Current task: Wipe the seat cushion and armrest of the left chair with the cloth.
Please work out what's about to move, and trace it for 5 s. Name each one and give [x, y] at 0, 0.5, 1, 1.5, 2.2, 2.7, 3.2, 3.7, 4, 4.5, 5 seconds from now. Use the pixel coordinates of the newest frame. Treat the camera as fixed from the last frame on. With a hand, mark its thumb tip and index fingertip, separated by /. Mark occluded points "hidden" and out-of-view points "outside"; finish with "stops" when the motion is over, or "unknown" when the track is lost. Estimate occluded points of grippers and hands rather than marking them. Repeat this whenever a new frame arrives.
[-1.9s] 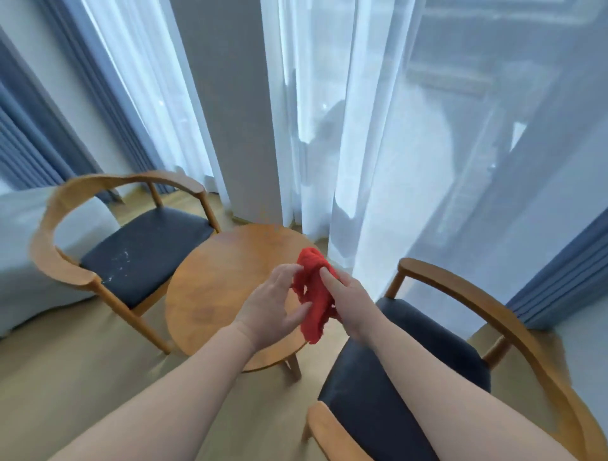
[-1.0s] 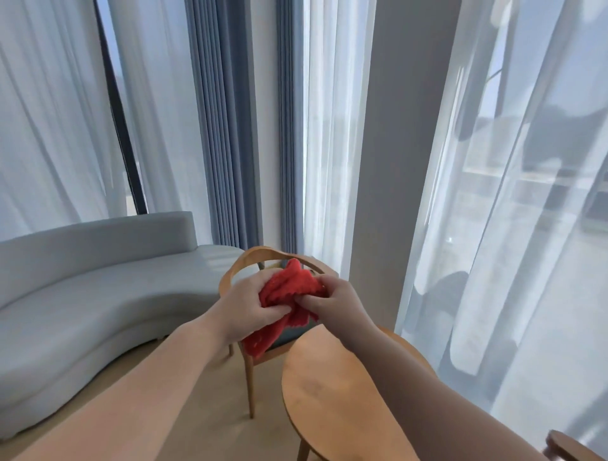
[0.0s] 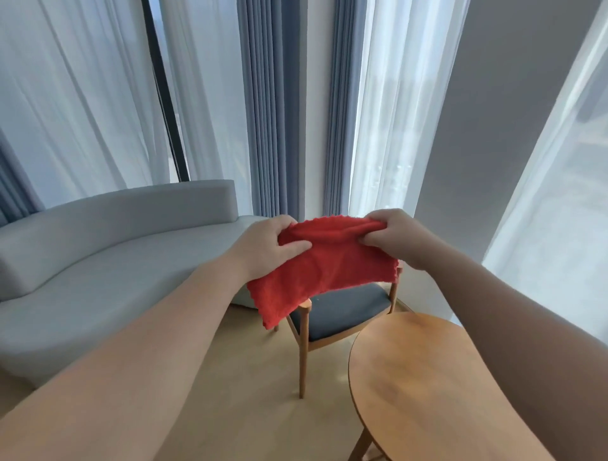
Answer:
red cloth: [325, 261] [315, 235] [303, 206] [316, 208] [346, 242] [368, 273] [354, 292] [360, 285] [354, 289] [312, 308] [352, 294]
left hand: [310, 238]/[306, 236] [308, 207]/[308, 224] [304, 192]/[307, 200] [315, 211]/[324, 197] [330, 231]/[334, 228] [320, 252]/[323, 252] [313, 276]/[317, 275] [304, 269]/[303, 272] [297, 268]/[292, 271] stops
right hand: [364, 239]/[360, 238] [318, 217]/[319, 227] [296, 211]/[300, 202] [321, 202]/[324, 197] [349, 240]/[352, 236] [369, 275]/[374, 271] [350, 295]/[355, 288] [361, 288]/[364, 286] [355, 293]/[358, 290] [316, 312]/[314, 306] [354, 299]/[354, 293]

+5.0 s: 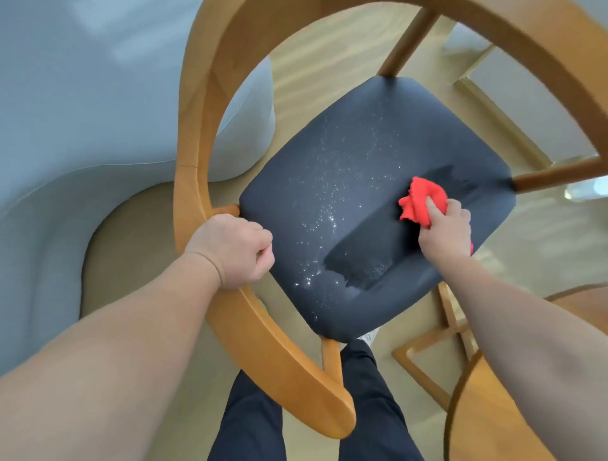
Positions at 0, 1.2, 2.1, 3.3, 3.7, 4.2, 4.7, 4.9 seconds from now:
red cloth: [424, 202] [311, 174] [276, 183] [340, 306] [277, 186] [267, 183] [269, 213] [276, 231]
left hand: [267, 241]/[251, 253] [229, 257]/[231, 230] [229, 259]/[237, 238] [231, 259]/[238, 240] [218, 248]/[198, 211] [209, 243]/[197, 207] stops
right hand: [431, 224]/[429, 198] [326, 197]/[310, 179] [299, 192]/[281, 175] [362, 318]/[334, 308] [289, 194]/[270, 178] [260, 195]/[249, 188] [259, 241]/[249, 237] [270, 261]/[256, 255]

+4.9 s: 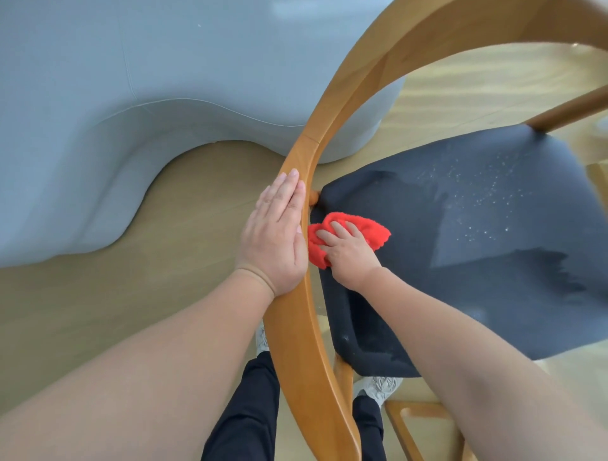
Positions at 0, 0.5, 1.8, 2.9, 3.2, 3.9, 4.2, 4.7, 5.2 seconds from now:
red cloth: [346, 235] [357, 306] [430, 270] [396, 174] [430, 167] [528, 147] [462, 182] [423, 202] [515, 175]
left hand: [297, 221]/[299, 184] [296, 223]/[299, 182] [319, 198]/[331, 153] [502, 3]/outside [501, 0]/outside [502, 7]/outside [501, 8]/outside [502, 11]/outside [500, 15]/outside
right hand: [327, 261]/[315, 249] [352, 340]/[337, 331] [458, 291]/[439, 260] [390, 188]/[375, 168] [431, 188]/[417, 173] [519, 158]/[514, 139] [452, 205]/[450, 177] [413, 223]/[410, 203] [531, 196]/[514, 184]

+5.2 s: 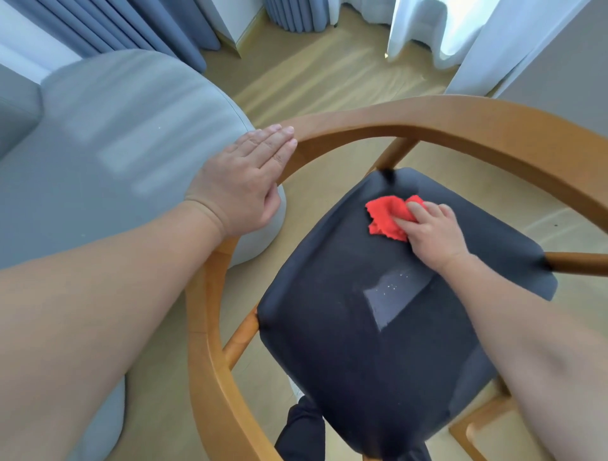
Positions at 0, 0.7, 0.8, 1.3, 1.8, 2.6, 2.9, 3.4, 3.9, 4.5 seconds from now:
red cloth: [391, 216] [411, 226] [399, 242] [355, 313] [440, 239] [470, 281] [436, 324] [528, 264] [484, 332] [435, 440]
left hand: [272, 178]/[288, 139] [290, 231]/[307, 210] [296, 273]/[310, 252] [311, 310]/[320, 291] [329, 316]/[335, 299] [380, 323]/[388, 307] [391, 329]/[402, 314] [410, 330]/[416, 316] [398, 339]/[407, 324] [387, 415]/[414, 371]
right hand: [413, 228]/[397, 221] [423, 245]/[414, 232] [409, 263]/[399, 248] [377, 329]/[355, 313] [460, 253]/[443, 238] [484, 314]/[473, 289] [459, 350]/[443, 326] [545, 294]/[534, 261] [504, 368]/[487, 339] [442, 423]/[433, 407]

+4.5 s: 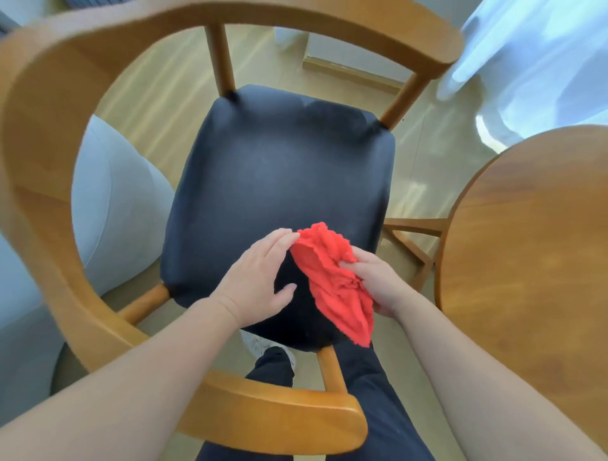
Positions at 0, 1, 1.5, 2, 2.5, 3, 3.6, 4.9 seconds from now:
red cloth: [333, 280] [311, 194] [301, 278] [271, 293] [198, 223] [314, 304] [151, 285] [340, 422]
left hand: [291, 285]/[296, 235] [226, 253]/[233, 236] [187, 254]/[197, 238] [136, 249]/[151, 237] [110, 285]/[129, 271] [126, 298]/[143, 281] outside outside
right hand: [335, 267]/[321, 255] [297, 223]/[289, 199] [308, 292]/[280, 292] [286, 312]/[264, 320] [201, 244]/[184, 250] [333, 319]/[320, 333] [66, 171]/[75, 197] [333, 437]/[324, 375]

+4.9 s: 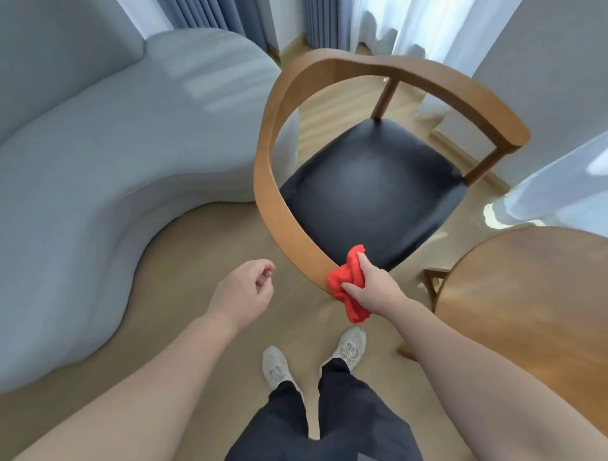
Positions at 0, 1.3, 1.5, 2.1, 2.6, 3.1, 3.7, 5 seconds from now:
red cloth: [350, 283] [288, 238] [280, 225] [261, 190] [259, 148] [259, 138] [284, 80] [327, 67]
left hand: [268, 278]/[275, 269] [211, 221]/[221, 216] [204, 218]/[214, 212] [207, 214]/[215, 208] [213, 201]/[221, 195] [232, 181]/[239, 177] [248, 138]/[253, 137] [293, 89]/[278, 72]
right hand: [344, 283]/[355, 259] [273, 233]/[298, 213] [265, 220]/[291, 203] [247, 181]/[275, 170] [252, 133]/[269, 143] [253, 136]/[278, 135] [279, 72]/[309, 84] [323, 77]/[317, 44]

